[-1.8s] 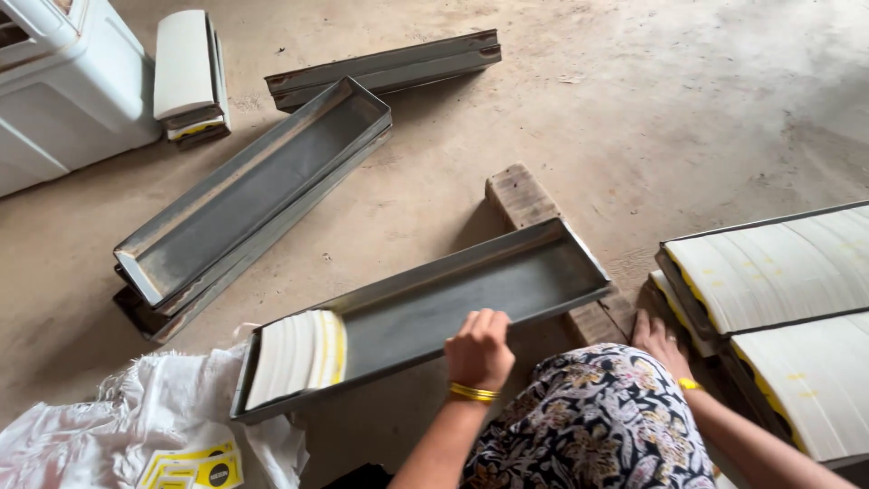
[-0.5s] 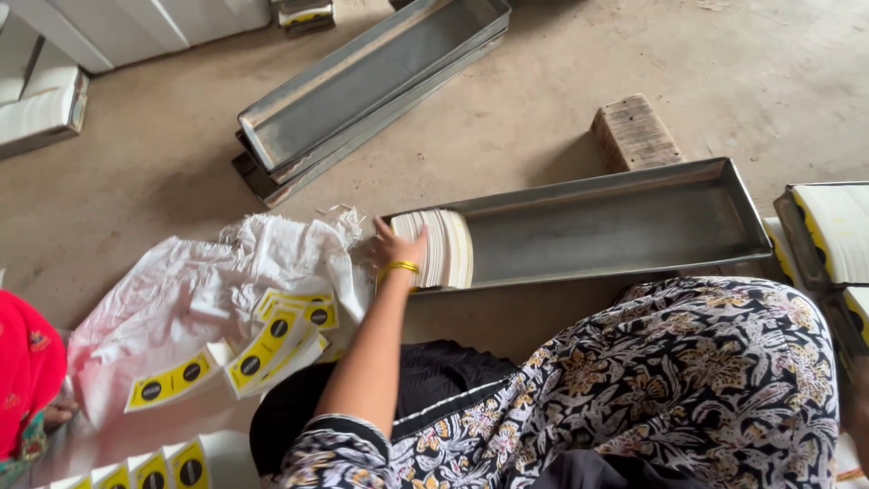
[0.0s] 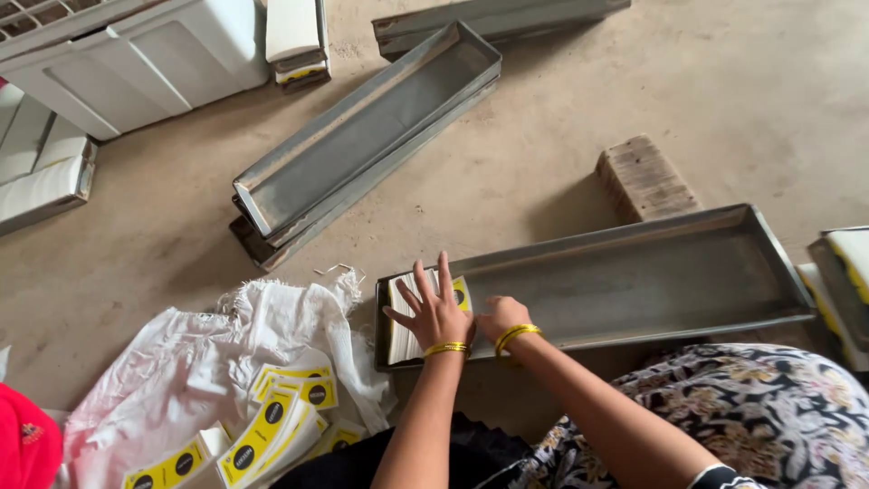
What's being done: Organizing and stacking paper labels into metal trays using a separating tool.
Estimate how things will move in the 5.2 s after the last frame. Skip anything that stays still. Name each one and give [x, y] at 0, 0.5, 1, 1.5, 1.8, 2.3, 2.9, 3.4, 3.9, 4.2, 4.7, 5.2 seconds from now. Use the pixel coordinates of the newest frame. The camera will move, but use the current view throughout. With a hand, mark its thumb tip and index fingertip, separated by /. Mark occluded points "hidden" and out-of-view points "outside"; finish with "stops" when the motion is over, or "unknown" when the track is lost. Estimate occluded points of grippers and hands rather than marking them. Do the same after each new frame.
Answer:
thick stack of yellow and white labels: [428, 312] [415, 304] [422, 283] [427, 324] [450, 406] outside outside outside outside outside outside outside
left hand: [461, 311]/[440, 254] [389, 288]/[365, 287] [374, 268]/[388, 287] outside outside outside outside/[352, 440] outside [775, 449]/[764, 392] [699, 355]/[710, 322] outside outside
right hand: [474, 314]/[488, 299] [431, 315]/[433, 296] [394, 317]/[452, 269] [427, 331]/[457, 286] [451, 383]/[485, 274] outside/[317, 485] outside/[409, 446] outside outside outside outside outside

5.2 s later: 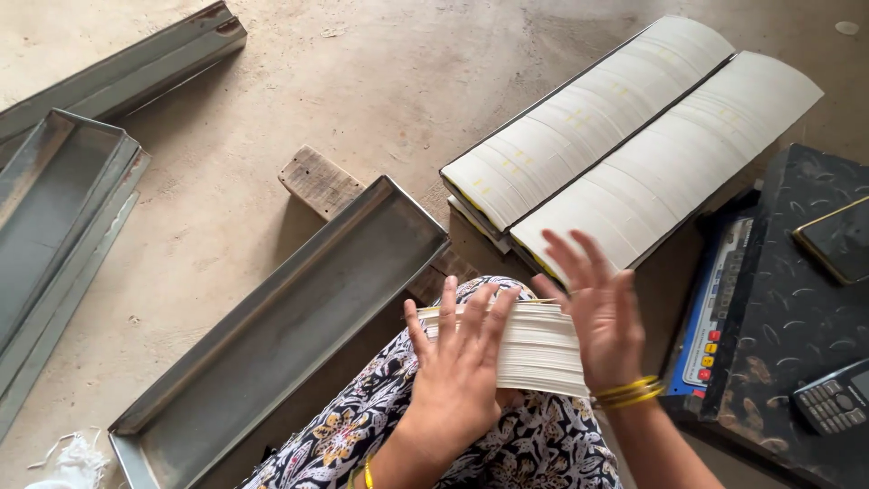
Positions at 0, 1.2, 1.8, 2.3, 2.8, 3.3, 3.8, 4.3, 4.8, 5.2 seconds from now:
long grey metal tray: [282, 342] [282, 342] [282, 342] [282, 342] [282, 342] [282, 342] [282, 342] [282, 342] [282, 342] [325, 313]
thick stack of yellow and white labels: [513, 346] [513, 347] [523, 349] [549, 340] [543, 361] [512, 360] [534, 373] [497, 361] [336, 358] [183, 411]
left hand: [512, 399]/[509, 285] [416, 327]/[445, 285] [458, 350]/[455, 292] [573, 337]/[526, 264] [521, 395]/[519, 300] [493, 409]/[492, 293] [488, 423]/[537, 303] [471, 409]/[511, 310] [113, 395]/[77, 393] [150, 466]/[146, 472]
right hand: [630, 273]/[571, 231] [518, 405]/[530, 291] [528, 407]/[529, 294] [541, 384]/[567, 292] [548, 411]/[574, 310] [532, 412]/[552, 305] [543, 421]/[563, 318] [526, 420]/[508, 292] [343, 376]/[365, 343] [179, 431]/[226, 392]

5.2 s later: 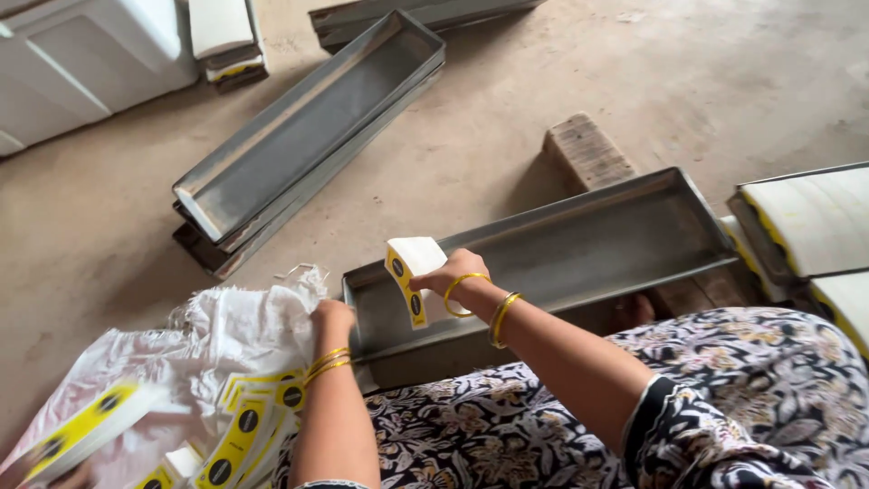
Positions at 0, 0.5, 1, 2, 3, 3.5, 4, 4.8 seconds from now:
long grey metal tray: [540, 261] [556, 231] [506, 233] stops
thick stack of yellow and white labels: [415, 276] [384, 281] [377, 282] [365, 309] [368, 306] [369, 303] [367, 299] [368, 295]
left hand: [337, 308]/[331, 311] [374, 307]/[375, 312] [367, 277]/[363, 296] [343, 305]/[332, 305] [351, 293]/[339, 272] [348, 291]/[327, 264] [348, 339]/[342, 275] [350, 337]/[337, 264]
right hand: [412, 288]/[444, 280] [364, 299]/[413, 277] [358, 284]/[405, 263] [383, 299]/[389, 276] [386, 295]/[385, 269] [383, 302]/[387, 266] [388, 318]/[385, 266] [392, 316]/[391, 261]

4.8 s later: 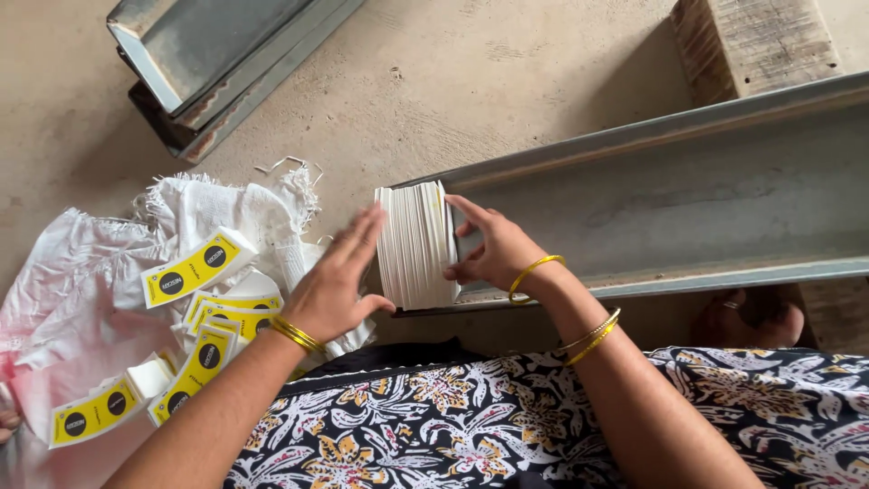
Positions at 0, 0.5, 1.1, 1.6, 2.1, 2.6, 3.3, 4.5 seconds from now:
thick stack of yellow and white labels: [414, 247] [417, 242] [411, 227] [416, 239] [420, 239] [420, 233] [419, 228] [408, 215]
left hand: [390, 301]/[371, 205] [419, 313]/[423, 223] [445, 290]/[450, 216] [377, 216]/[372, 200] [396, 304]/[400, 276] [410, 308]/[410, 294] [424, 299]/[427, 289] [430, 286]/[435, 273]

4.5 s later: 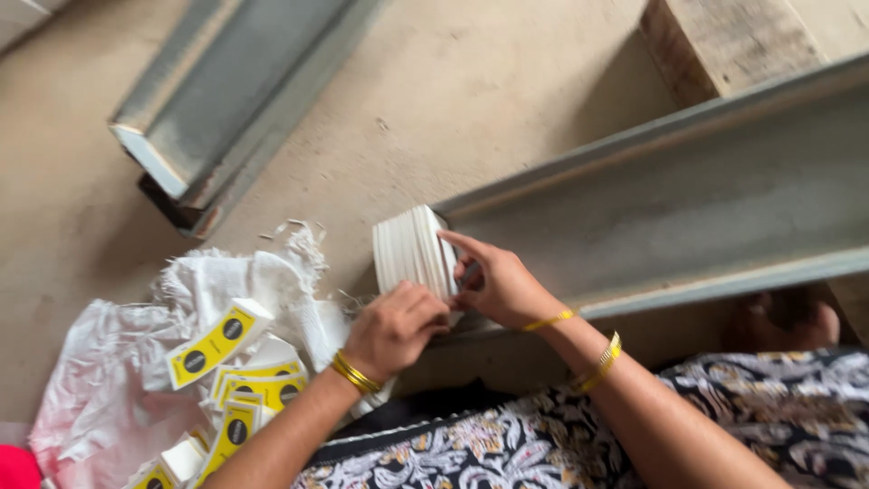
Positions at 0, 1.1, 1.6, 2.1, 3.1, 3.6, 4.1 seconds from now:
thick stack of yellow and white labels: [413, 255] [411, 271] [431, 255] stops
thin stack of yellow and white labels: [217, 342] [217, 342] [219, 320] [211, 318] outside outside outside
left hand: [438, 326]/[440, 313] [402, 245]/[382, 204] [241, 340]/[215, 292] [231, 336]/[208, 299] outside/[427, 465] outside outside
right hand: [453, 308]/[440, 234] [442, 314]/[429, 250] [434, 288]/[427, 236] [429, 287]/[420, 234] outside outside outside

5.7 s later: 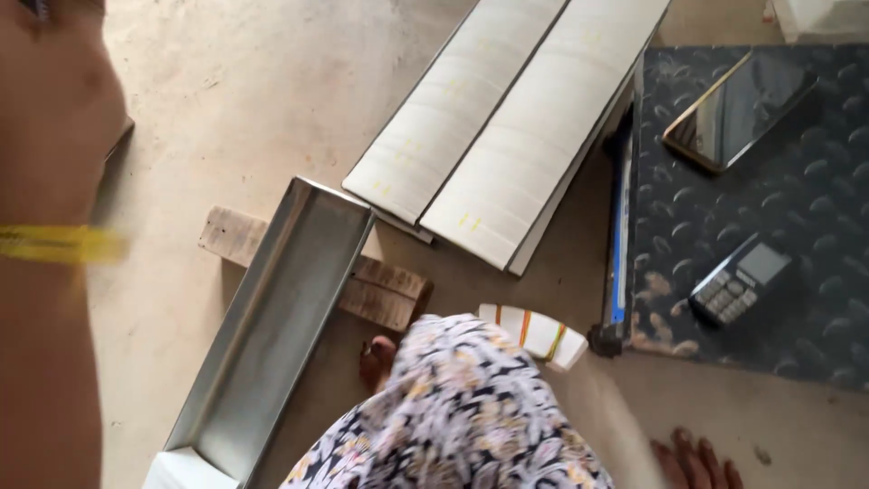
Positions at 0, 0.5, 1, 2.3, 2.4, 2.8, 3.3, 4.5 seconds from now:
long grey metal tray: [265, 346] [265, 346] [265, 346] [265, 346] [265, 346] [265, 346] [265, 346] [308, 304]
thin stack of yellow and white labels: hidden [39, 323] outside outside outside outside outside [174, 454]
left hand: [98, 48]/[72, 43] [2, 391]/outside outside outside outside outside outside outside
right hand: [655, 471]/[666, 450] [660, 461]/[671, 429] unknown

